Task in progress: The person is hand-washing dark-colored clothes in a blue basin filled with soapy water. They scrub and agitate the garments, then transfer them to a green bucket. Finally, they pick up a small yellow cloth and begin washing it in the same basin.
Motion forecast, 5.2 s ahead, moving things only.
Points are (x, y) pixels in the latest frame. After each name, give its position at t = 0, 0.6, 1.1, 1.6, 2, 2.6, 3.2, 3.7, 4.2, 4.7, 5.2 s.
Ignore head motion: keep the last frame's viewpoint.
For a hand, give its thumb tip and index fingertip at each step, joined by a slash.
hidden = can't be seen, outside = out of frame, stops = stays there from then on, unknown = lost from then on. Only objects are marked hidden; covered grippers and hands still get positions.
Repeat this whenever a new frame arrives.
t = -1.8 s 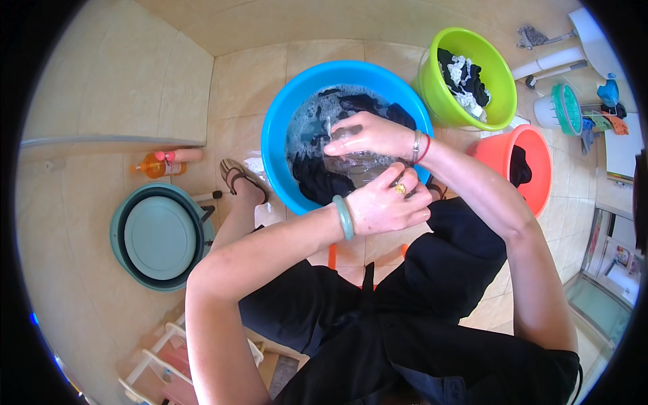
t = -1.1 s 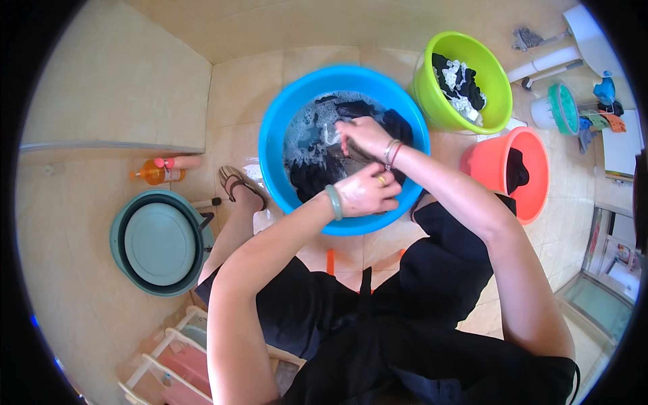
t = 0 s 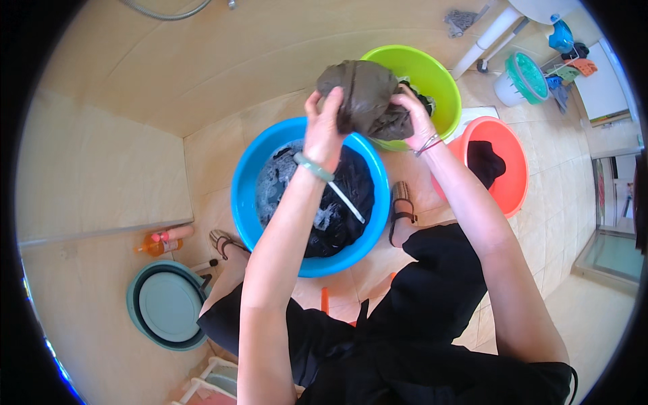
olive-brown garment: (364, 99) (416, 83) (404, 83) stops
black garment with white drawstring: (326, 197) (326, 197) (326, 197) (325, 196) (326, 198) (324, 205) (298, 194) (267, 172) (302, 203) (319, 206) (305, 193)
left hand: (336, 89)/(323, 88) (419, 102)/(398, 85) (365, 125)/(361, 115) (294, 180)/(280, 174) (295, 185)/(292, 177) (306, 212)/(296, 204) (280, 171)/(283, 168) (204, 168)/(214, 164) (285, 209)/(258, 191) (301, 190)/(295, 174) (285, 191)/(277, 188)
right hand: (393, 96)/(385, 85) (434, 81)/(436, 80) (391, 75)/(398, 58) (316, 174)/(305, 149) (312, 173)/(310, 154) (318, 163)/(330, 164) (326, 209)/(317, 168) (311, 156)/(311, 131) (294, 183)/(283, 156) (308, 184)/(306, 165) (301, 167)/(304, 156)

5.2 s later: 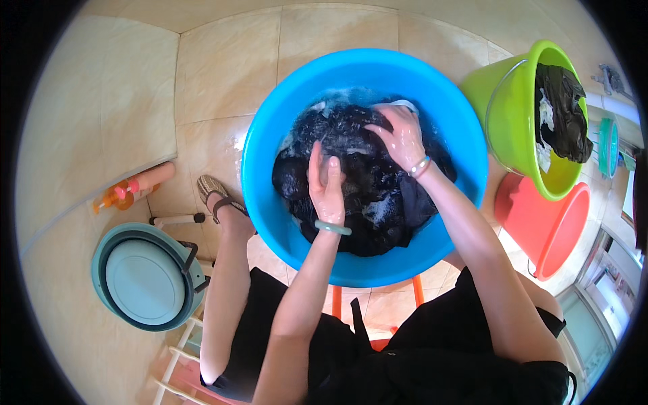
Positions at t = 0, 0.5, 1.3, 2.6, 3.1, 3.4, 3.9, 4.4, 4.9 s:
black garment with white drawstring: (356, 162) (363, 184) (370, 189) (362, 168) (362, 173) (366, 179) (365, 179) (366, 187) (366, 185)
left hand: (334, 160)/(315, 144) (328, 186)/(337, 175) (378, 222)/(353, 200) (352, 159)/(348, 131) (319, 136)/(346, 128) (358, 158)/(369, 152) (358, 156)/(366, 158) (346, 163)/(360, 162) (345, 163)/(361, 164)
right hand: (368, 127)/(377, 111) (324, 267)/(316, 248) (369, 274)/(360, 268) (360, 118)/(375, 101) (361, 155)/(371, 143) (356, 244)/(344, 241) (365, 131)/(372, 138) (350, 163)/(358, 168) (343, 200)/(352, 199)

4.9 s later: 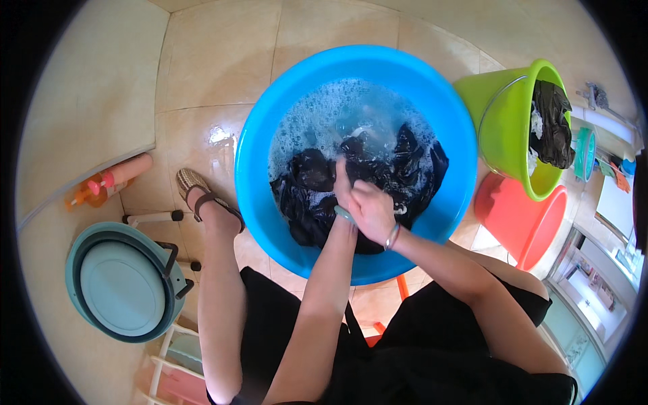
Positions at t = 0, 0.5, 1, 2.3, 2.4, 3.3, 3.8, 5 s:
black garment with white drawstring: (362, 180) (353, 178) (362, 180) (364, 183) (362, 183) (358, 180) (363, 182) (372, 158)
left hand: (340, 157)/(356, 159) (340, 153)/(356, 151) (341, 151)/(353, 154) (339, 155)/(354, 150) (338, 154)/(352, 150) (338, 151)/(356, 152) (341, 151)/(356, 147) (363, 133)/(330, 111)
right hand: (342, 194)/(351, 193) (347, 148)/(354, 153) (344, 131)/(351, 136) (345, 128)/(352, 136) (344, 125)/(351, 133) (343, 170)/(352, 175) (353, 118)/(359, 129) (388, 127)/(399, 97)

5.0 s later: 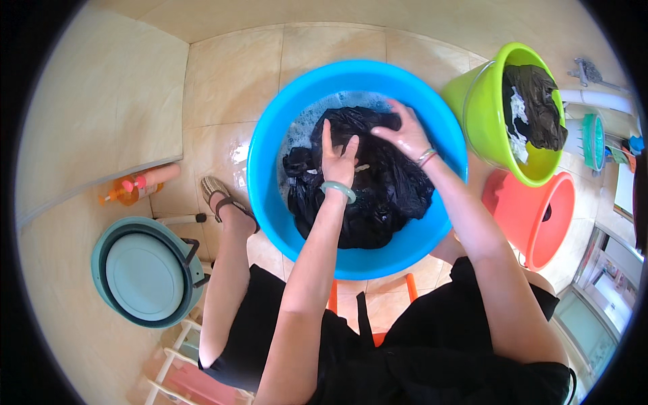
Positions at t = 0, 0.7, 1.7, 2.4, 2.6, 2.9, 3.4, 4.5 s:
black garment with white drawstring: (364, 162) (353, 177) (365, 184) (364, 180) (366, 183) (346, 181) (364, 186) (358, 183)
left hand: (353, 140)/(325, 124) (330, 143)/(347, 144) (348, 162)/(360, 161) (345, 159)/(359, 160) (346, 158)/(358, 158) (343, 154)/(354, 161) (370, 219)/(385, 203) (332, 173)/(321, 139)
right hand: (377, 133)/(385, 105) (373, 200)/(350, 198) (356, 193)/(363, 194) (354, 194)/(360, 193) (356, 151)/(363, 154) (365, 153)/(370, 153) (378, 143)/(370, 126) (355, 128)/(356, 119)

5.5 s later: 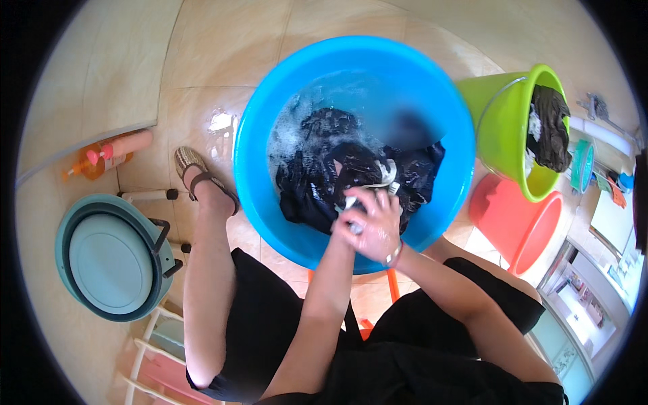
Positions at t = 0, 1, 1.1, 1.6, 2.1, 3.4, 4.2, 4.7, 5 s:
left hand: (337, 161)/(366, 156) (343, 166)/(355, 163) (342, 162)/(352, 159) (338, 169)/(348, 165) (357, 174)/(360, 167) (340, 162)/(347, 160) (338, 164)/(352, 161) (339, 164)/(347, 160) (343, 167)/(353, 161)
right hand: (348, 222)/(350, 212) (353, 144)/(357, 147) (349, 147)/(354, 146) (348, 151)/(353, 153) (346, 201)/(354, 202) (344, 159)/(345, 154) (341, 177)/(345, 177) (338, 140)/(342, 138) (354, 171)/(349, 152)

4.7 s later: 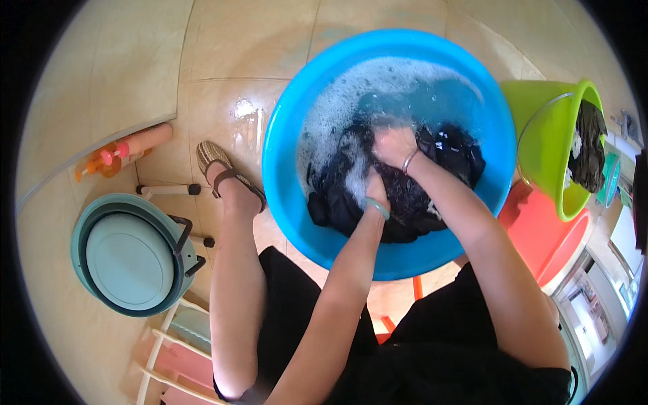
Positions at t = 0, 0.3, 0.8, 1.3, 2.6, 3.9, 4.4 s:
black garment with white drawstring: (395, 178) (399, 176) (395, 174) (393, 171) (394, 171) (387, 163) (403, 172)
left hand: (370, 161)/(378, 156) (374, 164)/(384, 158) (370, 159)/(381, 156) (368, 161)/(383, 158) (372, 159)/(386, 155) (362, 131)/(352, 118) (371, 162)/(392, 160)
right hand: (371, 137)/(375, 135) (388, 172)/(384, 152) (370, 158)/(379, 162) (394, 140)/(397, 121) (381, 195)/(386, 196) (390, 120)/(401, 91) (384, 243)/(387, 239)

